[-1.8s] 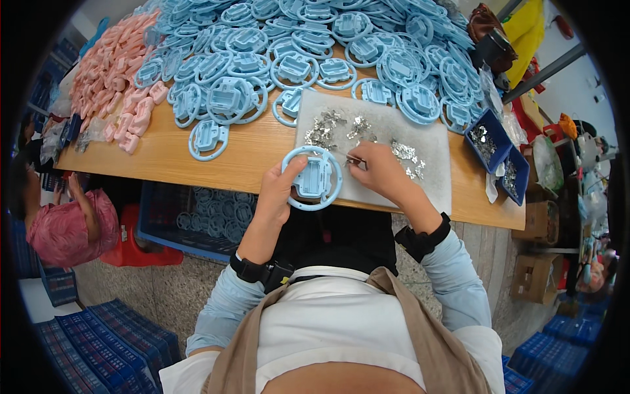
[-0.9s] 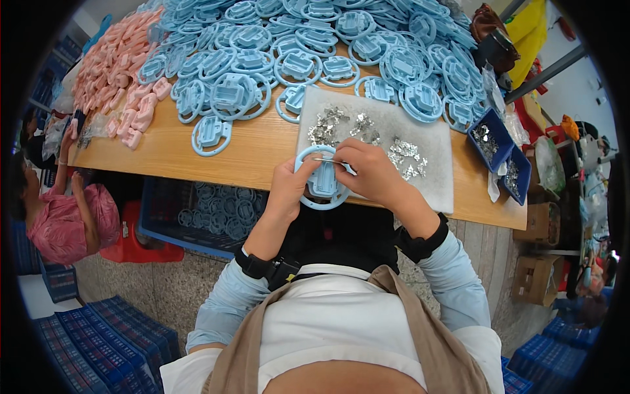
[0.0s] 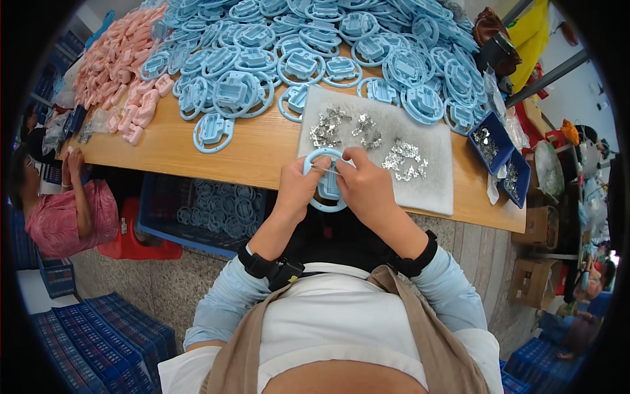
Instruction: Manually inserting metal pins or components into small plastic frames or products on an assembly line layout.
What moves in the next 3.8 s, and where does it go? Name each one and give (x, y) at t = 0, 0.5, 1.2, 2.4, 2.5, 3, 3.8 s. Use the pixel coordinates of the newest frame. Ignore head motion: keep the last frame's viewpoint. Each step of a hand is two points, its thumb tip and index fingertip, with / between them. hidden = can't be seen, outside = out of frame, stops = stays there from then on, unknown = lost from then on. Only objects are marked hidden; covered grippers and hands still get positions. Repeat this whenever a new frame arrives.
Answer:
light blue plastic ring frame: (328, 180) (333, 179) (336, 180) (334, 180) (335, 180) (309, 191) hidden
thin metal hand tool: (330, 170) (345, 169) (355, 174) hidden hidden hidden (416, 155)
left hand: (328, 160)/(332, 161) (330, 158)/(335, 160) (334, 161)/(338, 161) (330, 159)/(335, 160) (330, 159)/(337, 159) (305, 170)/(314, 169) (215, 136)/(204, 114)
right hand: (343, 175)/(339, 166) (346, 174)/(344, 163) (351, 176)/(350, 166) (351, 172)/(353, 158) (350, 166)/(350, 152) (320, 179)/(322, 159) (404, 153)/(401, 150)

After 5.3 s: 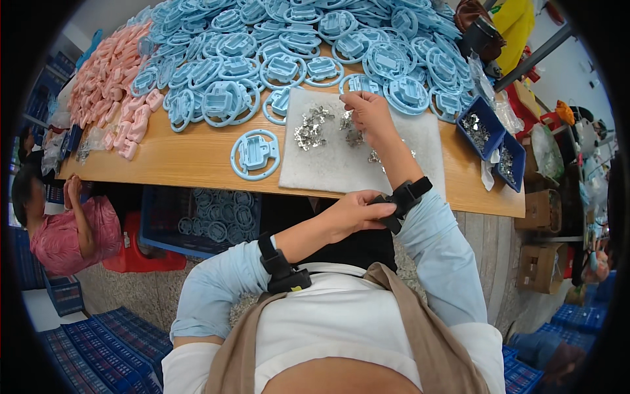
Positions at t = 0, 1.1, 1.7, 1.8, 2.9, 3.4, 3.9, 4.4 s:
light blue plastic ring frame: (255, 155) (258, 154) (251, 151) (254, 152) (297, 173) (310, 177) stops
thin metal hand tool: hidden (359, 140) (336, 159) (335, 162) (328, 157) (330, 161) (322, 169) (327, 154)
left hand: (394, 205)/(393, 203) (260, 153)/(254, 140) (259, 165)/(241, 135) (262, 167)/(243, 136) (286, 153)/(293, 152) (294, 156)/(306, 156) (307, 156)/(311, 156) (311, 167)/(312, 159)
right hand: (344, 97)/(344, 102) (356, 150)/(357, 145) (349, 154)/(356, 154) (347, 160)/(355, 160) (320, 161)/(322, 155) (324, 163)/(321, 156) (322, 172)/(319, 160) (324, 161)/(320, 148)

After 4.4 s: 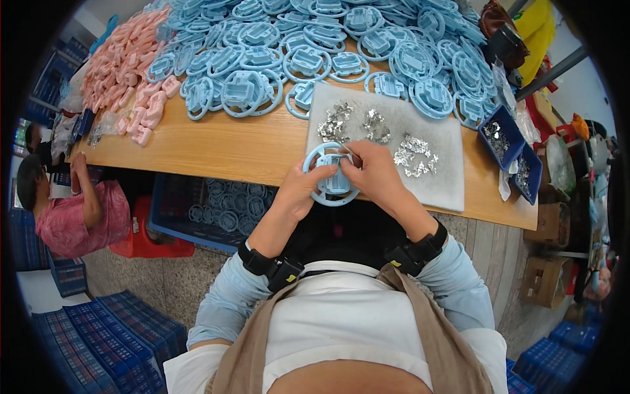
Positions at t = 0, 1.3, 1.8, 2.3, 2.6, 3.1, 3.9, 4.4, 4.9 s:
light blue plastic ring frame: (333, 174) (341, 186) (334, 174) (345, 171) (344, 172) (342, 168) (332, 184) (334, 185) (327, 173)
thin metal hand tool: (349, 152) (391, 156) (372, 149) (373, 152) (360, 166) (360, 163) (359, 159) (401, 158) (375, 157)
left hand: (332, 164)/(333, 156) (339, 179)/(340, 170) (327, 163)/(327, 157) (340, 158)/(343, 153) (344, 161)/(344, 154) (341, 162)/(338, 152) (324, 166)/(332, 166) (333, 166)/(336, 167) (319, 156)/(325, 154)
right hand: (346, 160)/(342, 145) (382, 158)/(376, 151) (381, 154)/(379, 149) (362, 160)/(366, 155) (361, 167)/(362, 160) (361, 168)/(364, 151) (343, 179)/(347, 155) (395, 163)/(392, 153) (385, 164)/(386, 162)

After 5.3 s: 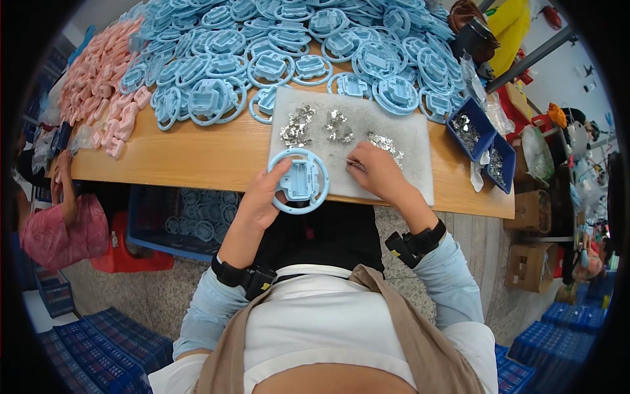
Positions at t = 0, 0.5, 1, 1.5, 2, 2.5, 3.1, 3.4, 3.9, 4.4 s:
light blue plastic ring frame: (298, 181) (310, 177) (313, 180) (311, 180) (310, 178) (311, 175) (310, 176) (309, 174) (307, 176) (274, 192)
thin metal hand tool: (354, 164) (335, 147) (324, 160) (319, 160) hidden hidden hidden hidden (333, 153) (298, 166)
left hand: (287, 159)/(296, 158) (294, 153)/(306, 152) (299, 156)/(311, 154) (297, 156)/(310, 155) (296, 154)/(310, 154) (292, 155)/(307, 152) (295, 156)/(308, 153) (295, 154)/(306, 154) (291, 158)/(304, 162) (260, 176)/(272, 171)
right hand: (350, 166)/(350, 161) (319, 155)/(318, 151) (318, 161)/(316, 153) (320, 164)/(315, 155) (320, 182)/(313, 159) (336, 184)/(317, 158) (330, 186)/(315, 165) (317, 187)/(314, 162) (329, 158)/(321, 142) (294, 175)/(283, 161)

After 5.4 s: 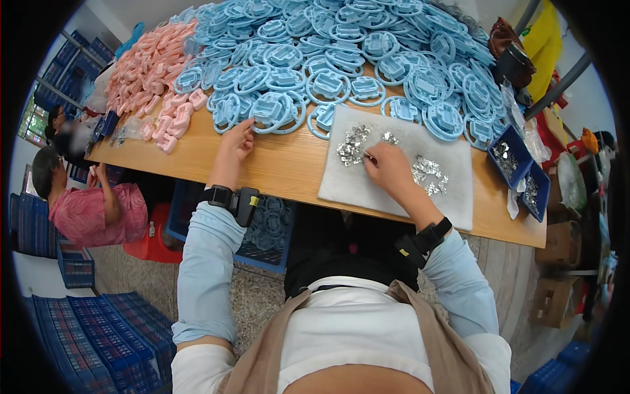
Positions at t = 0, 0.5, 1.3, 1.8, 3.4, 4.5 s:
light blue plastic ring frame: (269, 112) (265, 136) (331, 187) (340, 189) (345, 196) (348, 189)
thin metal hand tool: (368, 156) (378, 150) (370, 153) (362, 163) (344, 187) hidden
left hand: (252, 117)/(251, 123) (238, 141)/(250, 138) (321, 171)/(328, 168) (332, 171)/(340, 168) (346, 175)/(349, 177) (343, 180)/(345, 177)
right hand: (370, 160)/(371, 159) (377, 162)/(380, 161) (359, 155)/(361, 155) (350, 167)/(351, 164) (357, 190)/(354, 180) (371, 207)/(359, 182)

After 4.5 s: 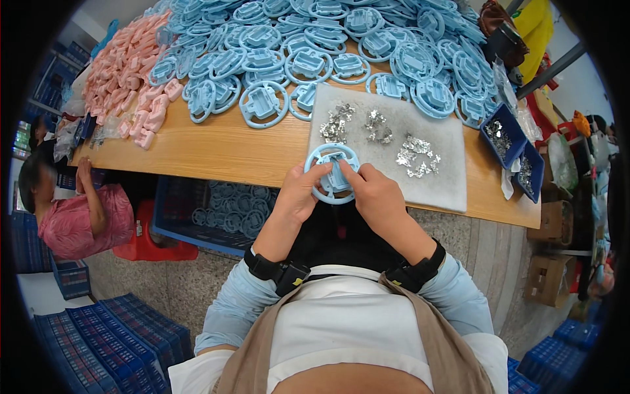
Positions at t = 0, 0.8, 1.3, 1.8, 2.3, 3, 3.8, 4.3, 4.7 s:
light blue plastic ring frame: (333, 173) (327, 191) (317, 164) (328, 173) (333, 174) (336, 173) (337, 178) (338, 186) (342, 193)
thin metal hand tool: hidden (351, 175) (366, 163) (363, 163) (341, 148) (351, 152) (366, 153) (367, 152) (381, 168)
left hand: (327, 163)/(329, 159) (318, 194)/(325, 183) (311, 163)/(311, 153) (330, 172)/(325, 161) (339, 176)/(331, 160) (348, 179)/(337, 161) (334, 171)/(334, 159) (329, 168)/(340, 171) (336, 173)/(343, 176)
right hand: (359, 191)/(345, 164) (349, 191)/(341, 168) (367, 171)/(371, 170) (354, 169)/(352, 162) (359, 171)/(348, 149) (358, 165)/(351, 148) (354, 167)/(356, 154) (349, 177)/(353, 163) (375, 173)/(374, 162)

